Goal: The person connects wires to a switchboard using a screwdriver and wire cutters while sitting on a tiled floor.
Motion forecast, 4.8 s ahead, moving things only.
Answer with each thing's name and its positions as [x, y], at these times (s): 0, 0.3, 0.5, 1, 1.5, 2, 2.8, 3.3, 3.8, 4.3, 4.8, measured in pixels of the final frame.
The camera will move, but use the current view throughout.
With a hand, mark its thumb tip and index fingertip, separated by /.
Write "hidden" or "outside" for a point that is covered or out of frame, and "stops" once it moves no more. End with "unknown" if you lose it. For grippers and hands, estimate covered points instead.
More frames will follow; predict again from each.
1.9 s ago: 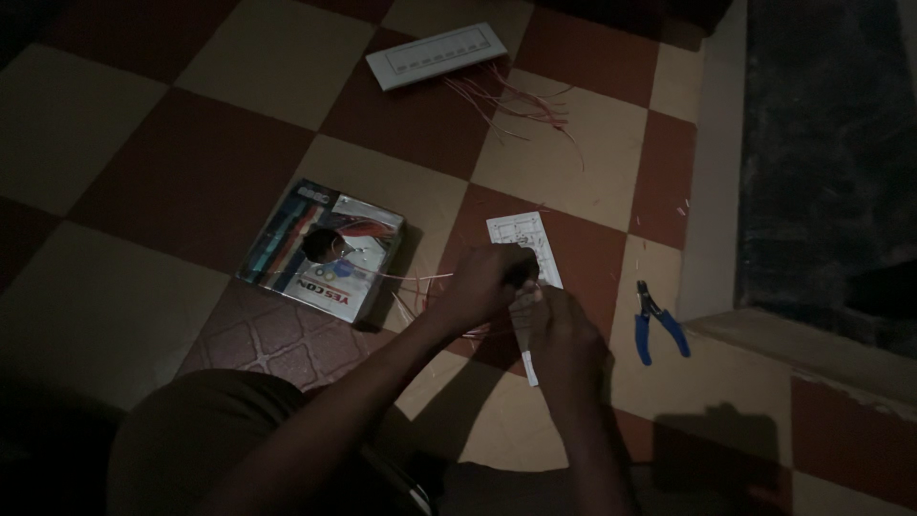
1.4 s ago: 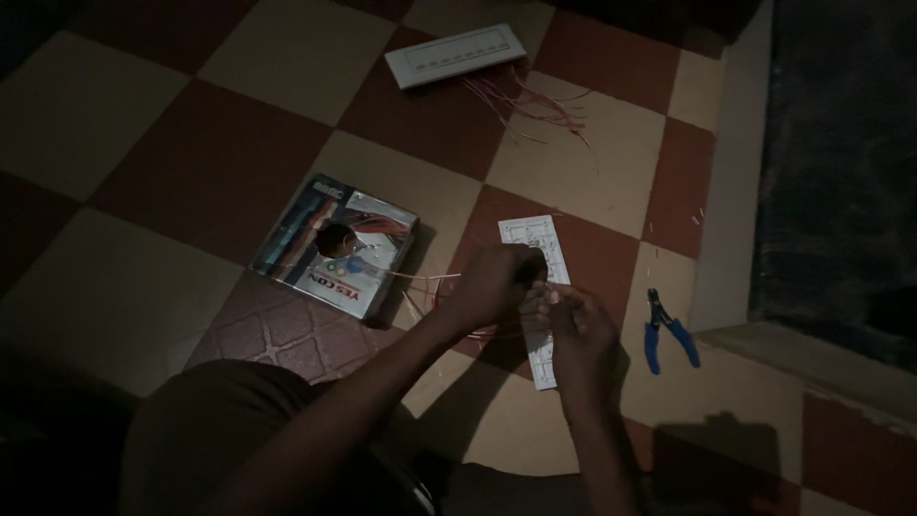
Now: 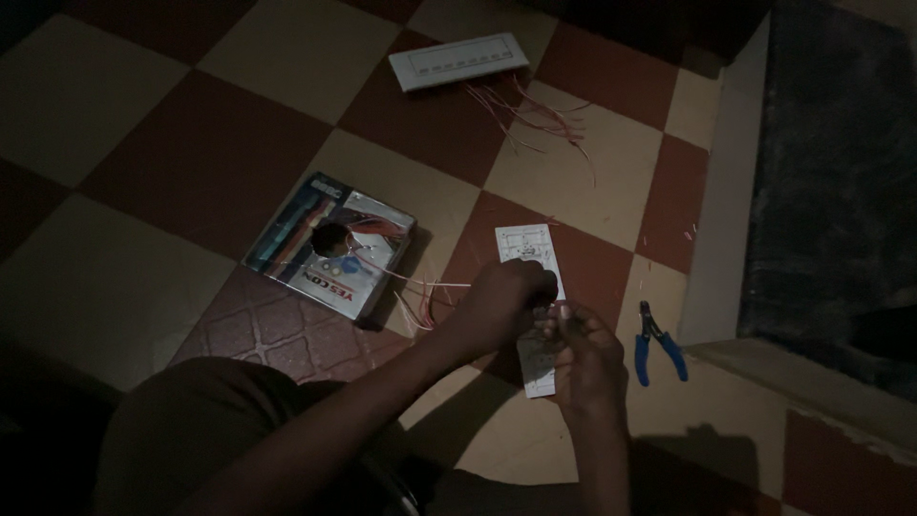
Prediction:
white switchboard with exposed terminals: [536, 310] [536, 310] [536, 310] [537, 307] [513, 335] [503, 337] stops
yellow screwdriver: hidden hidden hidden hidden [589, 367] [577, 347] [568, 325] [562, 308] [557, 312] [572, 313] [575, 312]
long red wire: [436, 284] [438, 284] [439, 285] [428, 289] [417, 296] [415, 296] [414, 295] [423, 294] [430, 305] [411, 299] [413, 294]
left hand: [544, 308]/[541, 298] [544, 304]/[547, 291] [537, 305]/[545, 295] [515, 293]/[513, 284] [500, 297]/[496, 291] [496, 303]/[491, 298] [497, 297]/[502, 294] [513, 300]/[520, 292] [532, 314]/[525, 309] [487, 300]/[488, 298] [491, 307]/[497, 299]
right hand: [564, 310]/[557, 303] [567, 311]/[556, 306] [565, 311]/[557, 308] [548, 307]/[569, 303] [508, 356]/[537, 342] [571, 378]/[596, 360] [552, 341]/[559, 338] [536, 316]/[529, 315] [537, 319]/[538, 316] [556, 307]/[554, 319] [564, 308]/[552, 320]

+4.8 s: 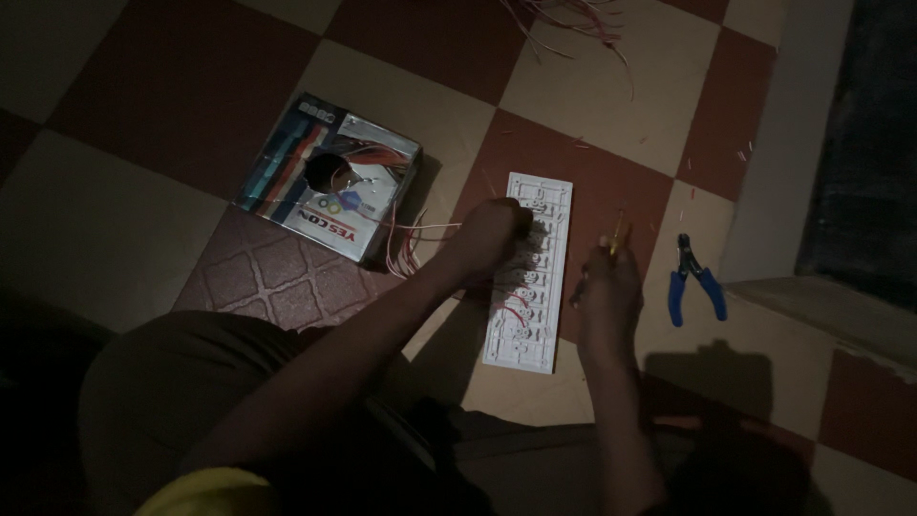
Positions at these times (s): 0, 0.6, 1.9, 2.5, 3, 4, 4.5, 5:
yellow screwdriver: [616, 247] [613, 243] [570, 253] [570, 244] [578, 250] [569, 243] [608, 242] [571, 244]
long red wire: [431, 225] [437, 221] [440, 242] stops
left hand: [517, 239]/[524, 231] [524, 237]/[527, 234] [535, 252]/[543, 242] [533, 254]/[535, 249] [527, 252]/[528, 248] [531, 262]/[530, 253] [531, 253]/[536, 250] [532, 256]/[539, 254]
right hand: [602, 242]/[586, 255] [603, 237]/[586, 254] [557, 254]/[563, 252] [546, 255]/[543, 260] [546, 255]/[553, 251] [549, 260]/[572, 240] [615, 249]/[637, 237] [587, 247]/[607, 222]

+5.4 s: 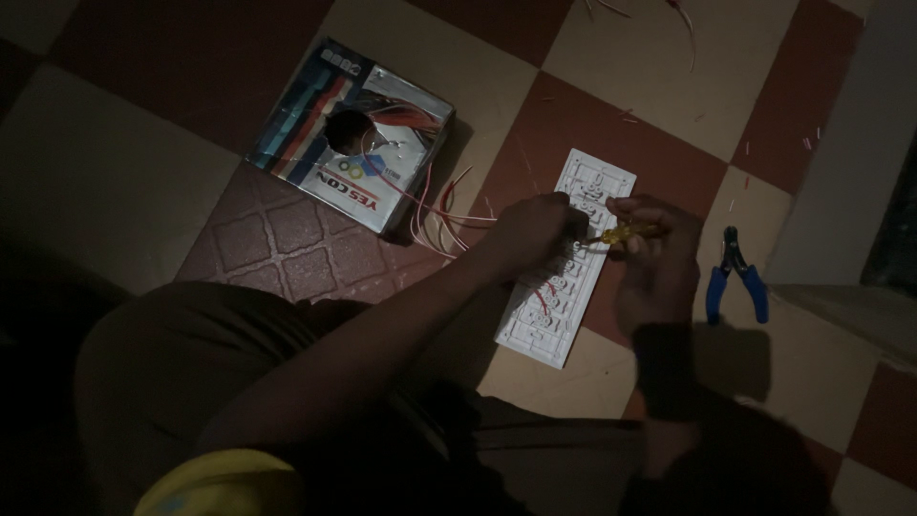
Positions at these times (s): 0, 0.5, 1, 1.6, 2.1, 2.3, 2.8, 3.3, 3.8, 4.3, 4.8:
yellow screwdriver: [619, 234] [611, 240] [618, 238] [613, 242] [615, 235] [611, 233] [616, 246] [613, 244] [616, 251] [627, 280] [602, 296]
long red wire: [466, 218] [465, 220] [463, 217] [464, 219] [464, 217] [465, 215] [464, 217] [460, 224] [449, 227] [453, 207] [456, 202]
left hand: [571, 238]/[581, 233] [573, 238]/[580, 234] [569, 246]/[577, 237] [573, 239]/[577, 234] [571, 240]/[579, 231] [570, 242]/[577, 231] [574, 238]/[578, 235] [557, 231]/[556, 191] [562, 262]/[552, 240] [559, 238]/[565, 222] [565, 254]/[576, 222]
right hand: [630, 236]/[640, 212] [615, 242]/[619, 201] [608, 235]/[632, 177] [600, 228]/[632, 169] [586, 229]/[607, 193] [587, 240]/[609, 181] [597, 235]/[632, 173] [588, 236]/[621, 231] [601, 246]/[626, 241] [633, 284]/[634, 270] [596, 297]/[602, 293]

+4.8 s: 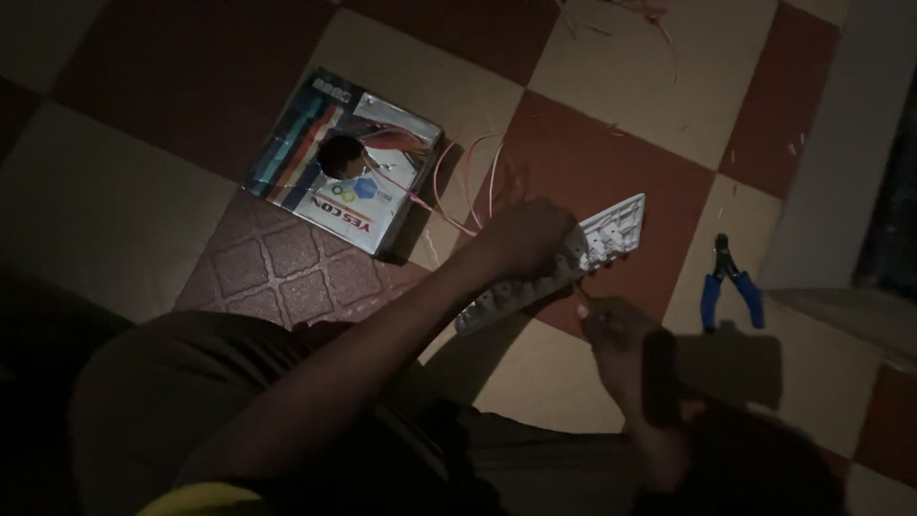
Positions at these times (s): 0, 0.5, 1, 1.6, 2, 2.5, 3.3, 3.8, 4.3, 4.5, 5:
white switchboard with exposed terminals: [552, 268] [561, 257] [561, 253] [557, 254] [562, 244] [578, 243] [576, 246] [567, 248] [566, 244] [563, 247] [560, 250]
yellow screwdriver: [593, 307] [600, 302] [600, 304] [598, 314] [587, 300] [591, 294] [595, 304] [592, 316] [591, 295] [595, 309] [579, 294]
left hand: [555, 266]/[565, 235] [547, 245]/[563, 229] [550, 255]/[567, 233] [555, 250]/[569, 232] [569, 244]/[572, 227] [561, 241]/[566, 223] [568, 231]/[569, 214] [561, 235]/[563, 214] [574, 241]/[569, 211] [567, 238]/[570, 210] [571, 245]/[568, 219]
right hand: [587, 307]/[594, 304] [593, 309]/[604, 309] [585, 306]/[600, 320] [582, 308]/[608, 309] [586, 302]/[600, 311] [590, 294]/[593, 313] [587, 293]/[599, 313] [593, 298]/[587, 312] [584, 290]/[590, 302] [591, 289]/[589, 306] [581, 298]/[583, 312]

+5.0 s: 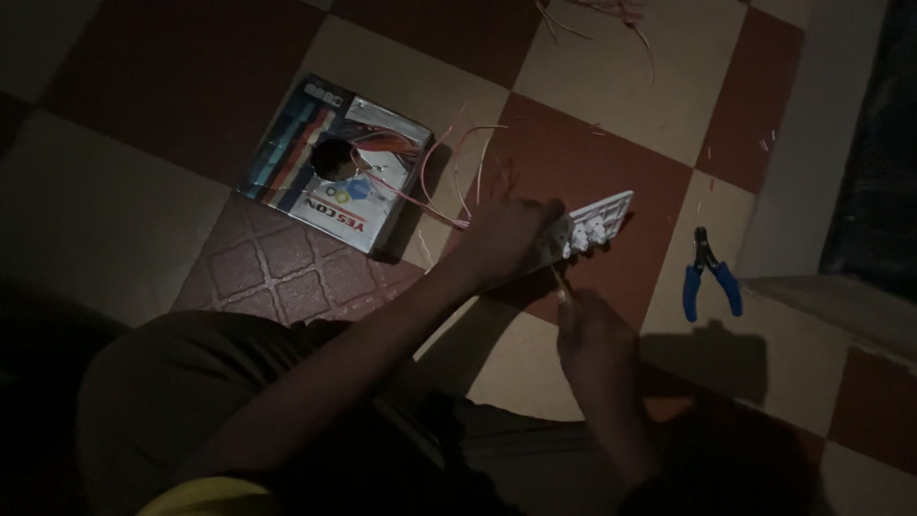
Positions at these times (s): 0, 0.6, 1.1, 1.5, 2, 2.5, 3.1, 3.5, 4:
white switchboard with exposed terminals: [542, 247] [541, 242] [538, 241] [538, 242] [542, 241] [538, 242] [541, 250] [590, 246] [582, 265]
yellow screwdriver: [567, 292] [575, 299] [571, 300] [575, 308] [581, 306] [575, 293] [587, 295] [634, 254] [625, 252]
long red wire: [437, 215] [437, 216] [436, 215] [439, 219] [442, 215] [440, 214] [438, 223] [445, 241] [455, 218]
left hand: [558, 245]/[554, 219] [556, 257]/[551, 219] [543, 238]/[548, 211] [550, 239]/[551, 213] [544, 239]/[551, 210] [548, 234]/[546, 211] [545, 219]/[557, 202] [560, 223]/[567, 192] [570, 235]/[564, 210]
right hand: [569, 296]/[572, 310] [565, 295]/[569, 299] [564, 304]/[572, 304] [563, 296]/[573, 304] [574, 287]/[571, 298] [571, 284]/[569, 298] [589, 289]/[582, 310] [609, 250]/[596, 256] [597, 252]/[602, 271]

